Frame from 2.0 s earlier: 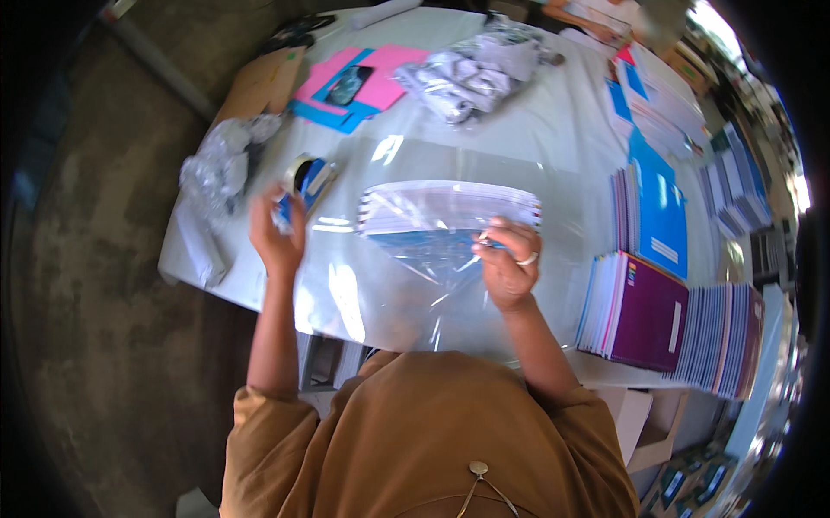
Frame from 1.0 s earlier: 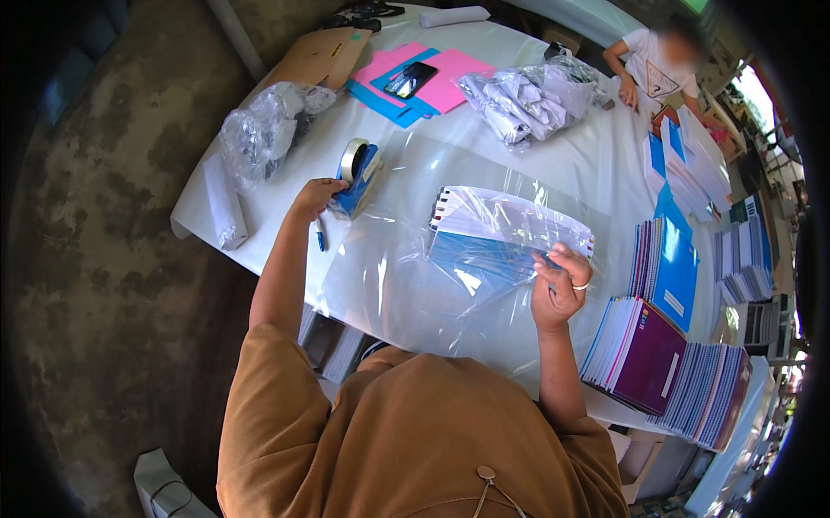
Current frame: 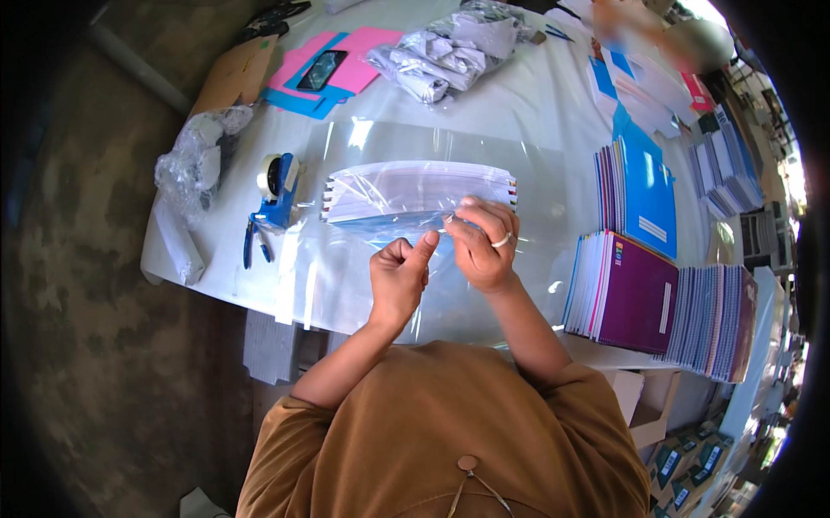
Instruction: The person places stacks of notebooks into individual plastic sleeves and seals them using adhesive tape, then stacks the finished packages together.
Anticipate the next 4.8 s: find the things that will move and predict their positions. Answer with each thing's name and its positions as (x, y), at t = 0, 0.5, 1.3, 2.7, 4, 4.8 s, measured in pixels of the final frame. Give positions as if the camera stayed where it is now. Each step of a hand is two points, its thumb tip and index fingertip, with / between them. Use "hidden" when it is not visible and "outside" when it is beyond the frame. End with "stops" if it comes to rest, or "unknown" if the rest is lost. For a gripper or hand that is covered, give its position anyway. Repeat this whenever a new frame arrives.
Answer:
left hand: (431, 234)/(413, 272) (482, 289)/(485, 305) (360, 171)/(334, 183) (258, 168)/(279, 114) (412, 116)/(403, 107) (373, 235)/(378, 235)
right hand: (450, 219)/(447, 218) (391, 211)/(387, 152) (468, 135)/(472, 148) (386, 296)/(376, 251) (410, 239)/(411, 198) (450, 216)/(454, 222)

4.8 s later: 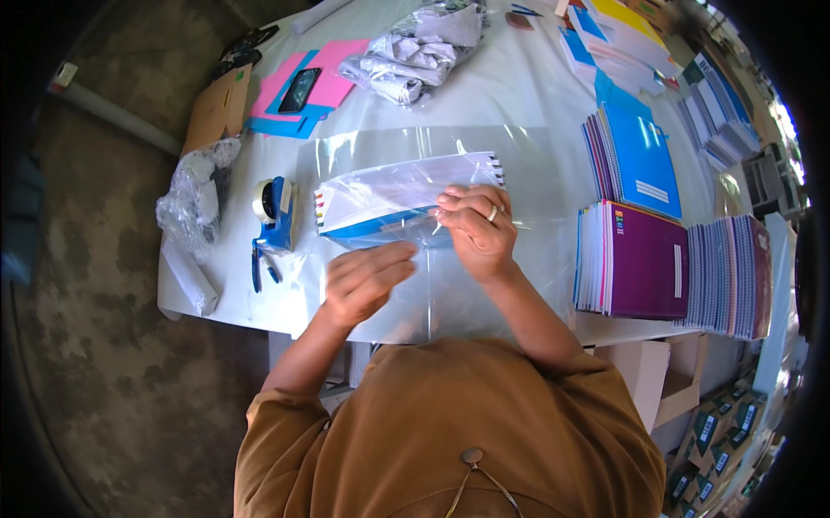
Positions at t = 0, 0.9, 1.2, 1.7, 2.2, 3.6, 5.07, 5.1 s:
plastic-wrapped stack of notebooks: (407, 201) (408, 197) (408, 193) (407, 229) (431, 297) hidden hidden hidden
clear plastic wrapping sheet: hidden hidden hidden hidden (452, 198) (452, 198) (444, 250) (447, 249)
left hand: (369, 241)/(373, 240) (222, 242)/(231, 244) (388, 226)/(404, 263) (375, 253)/(383, 269) (378, 280)/(393, 279) (521, 216)/(500, 174) (392, 313)/(361, 283) (392, 313)/(362, 283)
right hand: (441, 212)/(445, 217) (441, 207)/(445, 214) (436, 216)/(441, 221) (441, 260)/(419, 223) (500, 256)/(514, 234) (494, 269)/(514, 240) (534, 295)/(578, 286) (536, 294)/(579, 285)

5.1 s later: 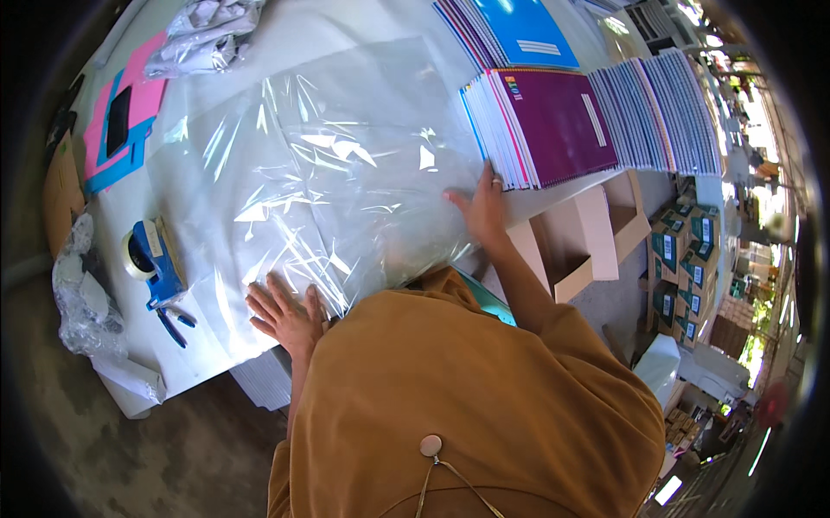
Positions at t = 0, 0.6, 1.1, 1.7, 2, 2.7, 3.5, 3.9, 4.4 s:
stack of spiral notebooks with blue cover: (519, 31) (519, 31) (519, 31) (519, 31) (509, 34) (516, 27) (300, 232) (333, 261) (292, 223)
clear plastic wrapping sheet: (331, 192) (332, 197) (339, 207) (344, 172) (335, 150) stops
left hand: (311, 288)/(266, 278) (334, 306)/(271, 289) unknown
right hand: (445, 194)/(487, 165) (475, 254)/(463, 234) (484, 255)/(473, 237) (531, 214)/(508, 201) (557, 31)/(561, 33) (544, 19)/(545, 30) (429, 238)/(427, 131) (418, 268)/(402, 200) (396, 260)/(386, 160)

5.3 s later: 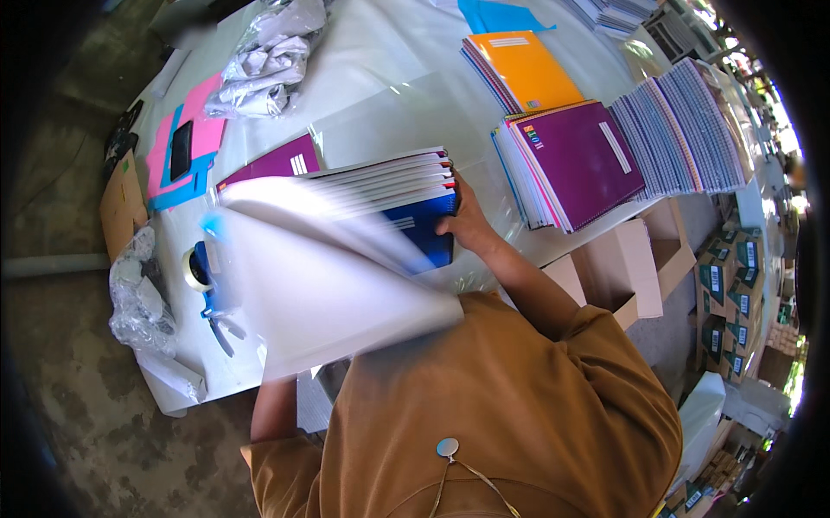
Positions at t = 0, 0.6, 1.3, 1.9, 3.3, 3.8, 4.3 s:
stack of spiral notebooks with blue cover: (370, 220) (410, 320) (413, 314) (406, 328) (413, 306) (402, 291) (397, 280)
purple spiral notebook: (275, 166) (275, 166) (275, 166) (275, 166) (519, 64) (505, 67) (505, 67)
purple spiral notebook: hidden (407, 294) (398, 181) (443, 249) (408, 276) (398, 248) hidden
left hand: (314, 298)/(322, 290) (355, 356)/(339, 310) (359, 360)/(338, 303) (331, 330)/(317, 268) (318, 262)/(327, 231) (351, 313)/(338, 280) (336, 303)/(346, 285)
right hand: (433, 232)/(429, 166) (495, 331)/(462, 286) (451, 191)/(448, 188) (473, 248)/(466, 259) (516, 70)/(521, 66) (482, 292)/(450, 215) (448, 291)/(453, 220)

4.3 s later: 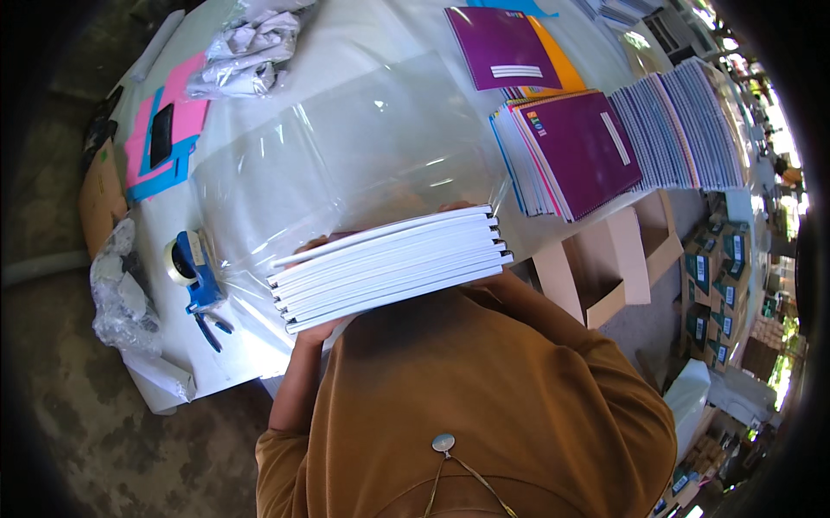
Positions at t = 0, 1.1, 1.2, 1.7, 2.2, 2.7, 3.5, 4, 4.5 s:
stack of spiral notebooks with blue cover: (389, 269) (339, 214) (341, 218) stops
clear plastic wrapping sheet: (357, 181) (357, 181) (357, 181) (357, 181) (332, 224) (325, 222) (316, 219) (329, 211) (327, 227)
left hand: (326, 296)/(334, 275) (311, 252)/(291, 261) (289, 240)/(261, 240) (250, 261)/(237, 262) (237, 248)/(252, 247) (236, 262)/(259, 260) (254, 289)/(256, 297) (363, 235)/(362, 229) (313, 228)/(308, 182)
right hand: (445, 281)/(449, 206) (386, 222)/(404, 224) (388, 210)/(407, 201) (470, 187)/(489, 172) (457, 170)/(462, 165) (475, 171)/(477, 155) (448, 178)/(476, 187) (366, 225)/(376, 236) (339, 241)/(353, 241)

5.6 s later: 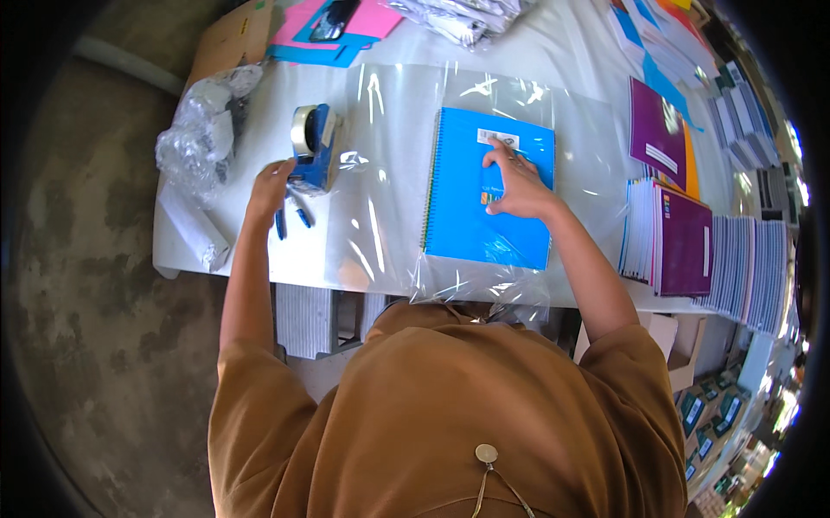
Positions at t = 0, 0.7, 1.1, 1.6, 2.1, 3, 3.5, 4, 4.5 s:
stack of spiral notebooks with blue cover: (490, 189) (492, 189) (479, 190) (515, 157) (526, 158) (531, 155) (525, 155) stops
clear plastic wrapping sheet: (490, 194) (492, 192) (479, 194) (516, 153) (526, 155) (531, 144) (524, 158) (522, 159) (516, 161)
left hand: (297, 160)/(295, 165) (423, 139)/(426, 149) (422, 142)/(393, 137) (436, 154)/(417, 115) (468, 168)/(456, 139) (553, 59)/(519, 31) (525, 187)/(545, 187) (276, 165)/(283, 172) (271, 215)/(274, 216)
right hand: (492, 209)/(481, 171) (475, 210)/(480, 151) (504, 165)/(533, 129) (580, 188)/(604, 141) (588, 138)/(610, 121) (533, 182)/(523, 139) (547, 171)/(558, 174) (538, 179)/(548, 187) (539, 175)/(550, 188)

